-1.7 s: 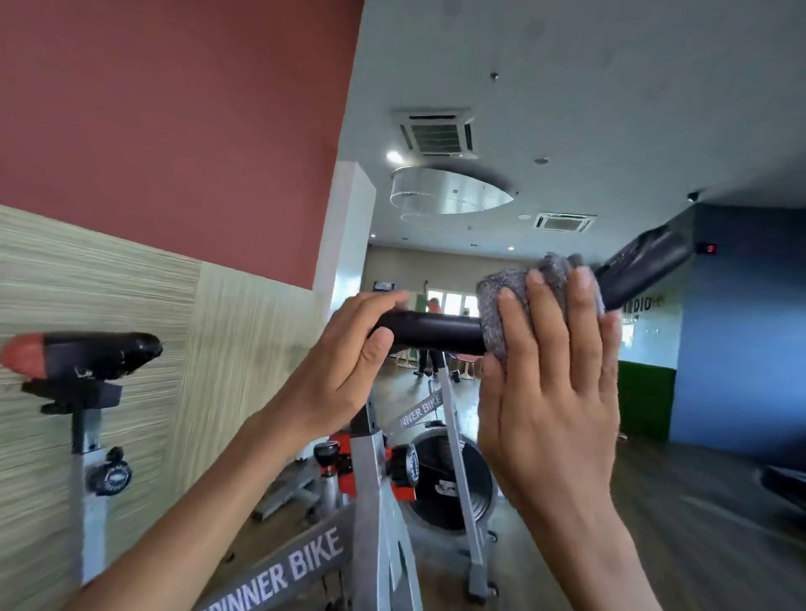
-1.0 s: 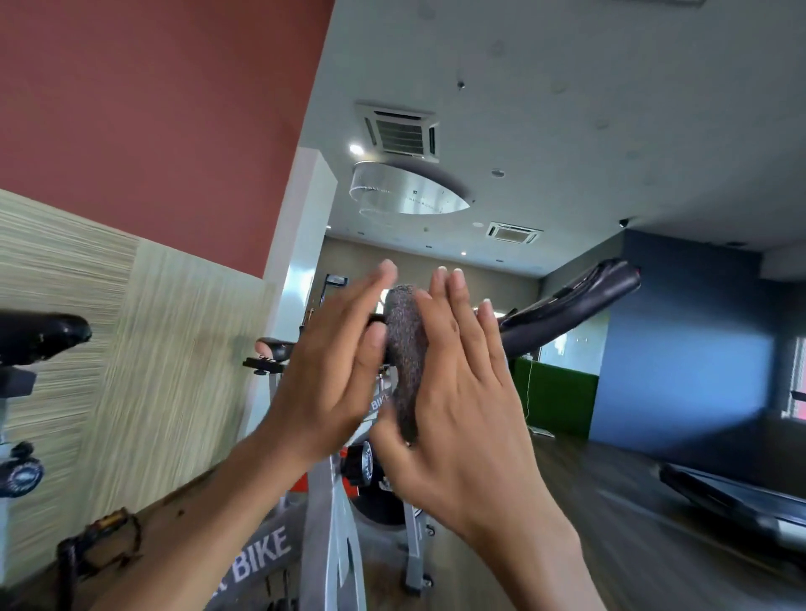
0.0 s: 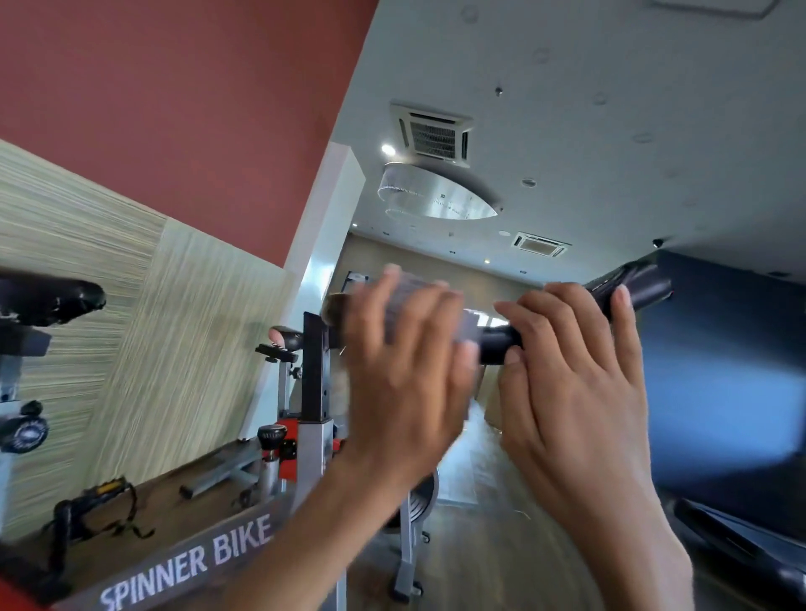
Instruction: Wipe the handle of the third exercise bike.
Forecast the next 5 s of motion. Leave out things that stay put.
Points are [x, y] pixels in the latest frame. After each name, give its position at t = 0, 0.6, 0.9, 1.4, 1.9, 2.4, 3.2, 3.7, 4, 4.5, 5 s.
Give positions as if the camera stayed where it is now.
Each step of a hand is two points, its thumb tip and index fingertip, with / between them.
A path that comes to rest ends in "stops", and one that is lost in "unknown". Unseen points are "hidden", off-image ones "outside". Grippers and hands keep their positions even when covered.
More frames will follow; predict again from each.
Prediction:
gray cleaning cloth: [409, 309] [351, 307] [408, 317] [376, 314] [343, 302] [325, 308] [322, 310] [322, 313] [325, 311] [382, 315] [492, 350]
left hand: [452, 323]/[447, 293] [337, 311]/[332, 270] [453, 349]/[420, 292] [418, 336]/[386, 286] [341, 313]/[329, 280] [314, 315]/[315, 283] [314, 318]/[320, 293] [298, 315]/[325, 292] [333, 323]/[324, 289] [376, 315]/[392, 284] [497, 339]/[467, 338]
right hand: [524, 348]/[509, 317] [513, 328]/[506, 312] [503, 323]/[488, 321] [510, 332]/[489, 307] [480, 318]/[473, 326] [448, 331]/[449, 337] [408, 332]/[432, 348] [405, 330]/[421, 347] [413, 330]/[436, 352] [448, 327]/[441, 333] [556, 282]/[561, 329]

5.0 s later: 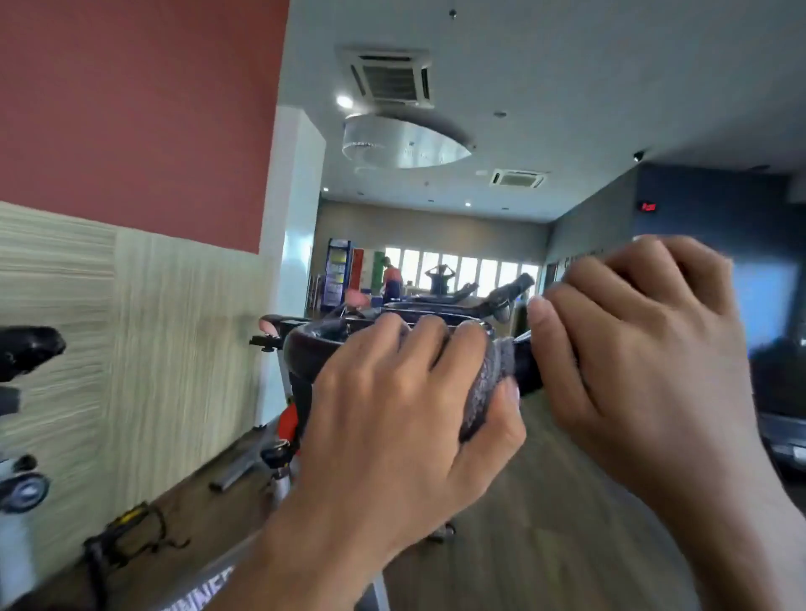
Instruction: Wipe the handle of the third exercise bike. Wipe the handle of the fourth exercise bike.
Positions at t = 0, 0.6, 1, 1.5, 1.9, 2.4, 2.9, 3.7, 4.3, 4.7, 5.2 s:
gray cleaning cloth: [489, 373] [384, 376] [322, 329] [344, 335] [347, 330] [406, 195] outside [657, 341] [565, 313] [561, 313] [544, 264]
left hand: [493, 365]/[458, 355] [380, 355]/[374, 359] [313, 320]/[314, 317] [341, 353]/[336, 311] [344, 352]/[333, 306] [407, 170]/[389, 201] outside [670, 331]/[649, 347] [571, 303]/[550, 316] [555, 304]/[544, 311] [538, 254]/[534, 260]
right hand: [553, 284]/[565, 331] [539, 329]/[573, 344] [520, 356]/[566, 350] [513, 353]/[562, 342] [506, 361]/[562, 350] [652, 160]/[626, 230] outside [712, 338]/[716, 343] [565, 304]/[565, 306] [525, 312]/[531, 314] [480, 278]/[481, 289]

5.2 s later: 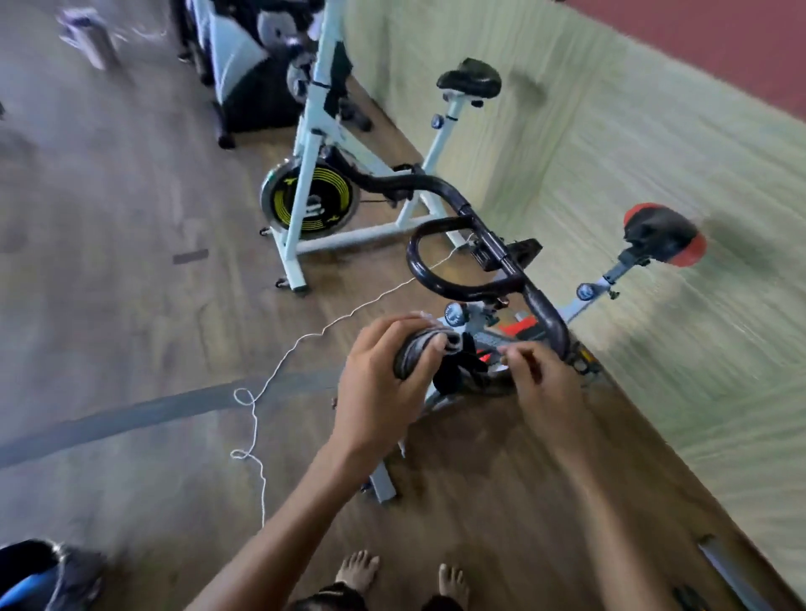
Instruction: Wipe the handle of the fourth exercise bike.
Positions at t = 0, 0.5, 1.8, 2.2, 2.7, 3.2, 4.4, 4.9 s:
gray cleaning cloth: [423, 346] [456, 369] [472, 368] [435, 394] [459, 385] [473, 392] [498, 393] [492, 400]
left hand: [439, 335]/[436, 328] [464, 346]/[465, 356] [507, 375]/[498, 371] [496, 380]/[487, 371] [502, 373]/[492, 364] [504, 388]/[486, 366] [496, 405]/[501, 380] [487, 417]/[465, 408]
right hand: [510, 350]/[497, 355] [520, 377]/[506, 373] [520, 394]/[503, 372] [518, 392]/[503, 371] [515, 397]/[503, 371] [528, 397]/[511, 376] [570, 378]/[541, 368] [569, 381]/[545, 373]

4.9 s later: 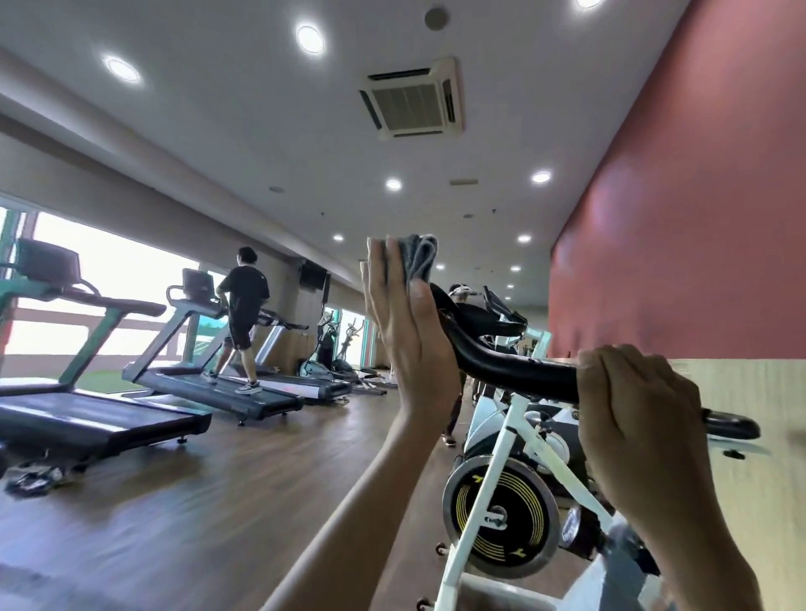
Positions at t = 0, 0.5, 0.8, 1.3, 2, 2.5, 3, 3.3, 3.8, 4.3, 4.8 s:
gray cleaning cloth: [417, 258] [465, 311] [495, 333] [543, 364] [505, 394] [582, 378] [640, 402] [652, 397] [646, 398] [649, 394] [662, 404]
left hand: [410, 285]/[382, 242] [464, 335]/[449, 288] [487, 340]/[488, 315] [536, 354]/[546, 339] [438, 325]/[454, 302] [464, 343]/[481, 319] [516, 365]/[532, 327] [558, 363]/[565, 322] [569, 372]/[572, 324] [609, 394]/[662, 378] [594, 395]/[631, 367]
right hand: [599, 351]/[583, 382] [600, 353]/[584, 381] [600, 357]/[590, 386] [585, 355]/[574, 331] [507, 371]/[536, 342] [536, 397]/[571, 349] [624, 401]/[688, 384] [644, 402]/[712, 382] [638, 401]/[686, 383] [628, 399]/[684, 389] [658, 404]/[688, 380]

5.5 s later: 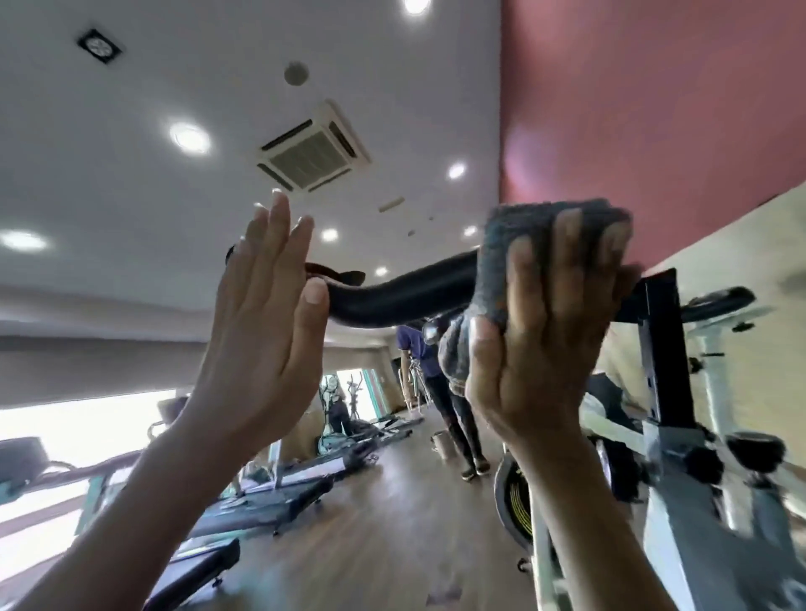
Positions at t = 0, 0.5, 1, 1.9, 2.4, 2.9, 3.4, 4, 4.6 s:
gray cleaning cloth: [523, 265] [525, 262] [482, 263] [437, 303] [380, 317] [536, 257] [537, 266] [558, 270] outside
left hand: [316, 276]/[312, 210] [304, 282]/[314, 223] [302, 283]/[308, 222] [308, 280]/[345, 299] [308, 288]/[344, 308] [376, 296]/[388, 328] [373, 303]/[393, 337] [368, 286]/[394, 327] [466, 108]/[512, 170]
right hand: [491, 306]/[543, 221] [518, 282]/[562, 192] [467, 283]/[512, 206] [421, 264]/[436, 263] [371, 304]/[408, 308] [527, 244]/[558, 249] [530, 246]/[551, 250] [541, 251]/[560, 258] [774, 84]/outside

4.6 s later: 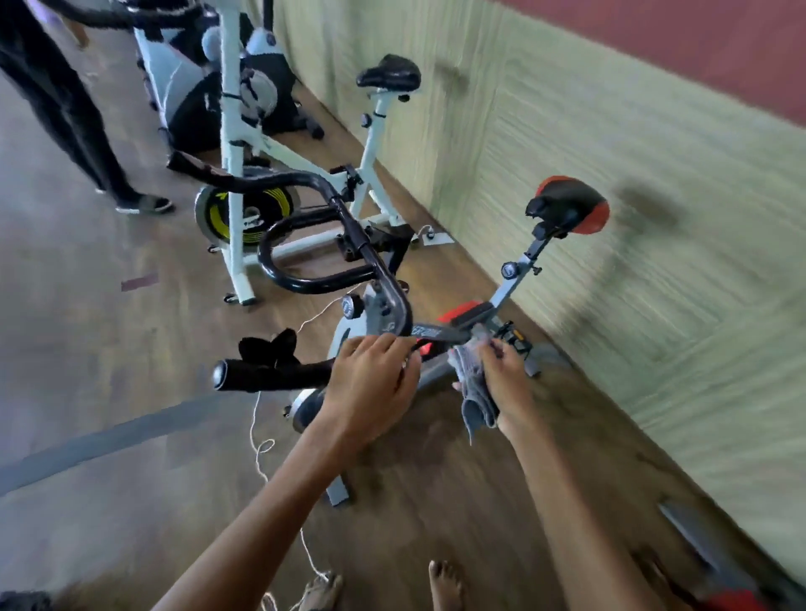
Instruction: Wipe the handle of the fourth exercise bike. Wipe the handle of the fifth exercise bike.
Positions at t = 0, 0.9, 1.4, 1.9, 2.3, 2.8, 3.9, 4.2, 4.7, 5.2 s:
gray cleaning cloth: [472, 378] outside hidden outside outside hidden outside outside outside outside
left hand: [414, 350]/[412, 349] outside outside outside outside outside outside outside outside outside
right hand: [473, 339]/[469, 348] outside unknown

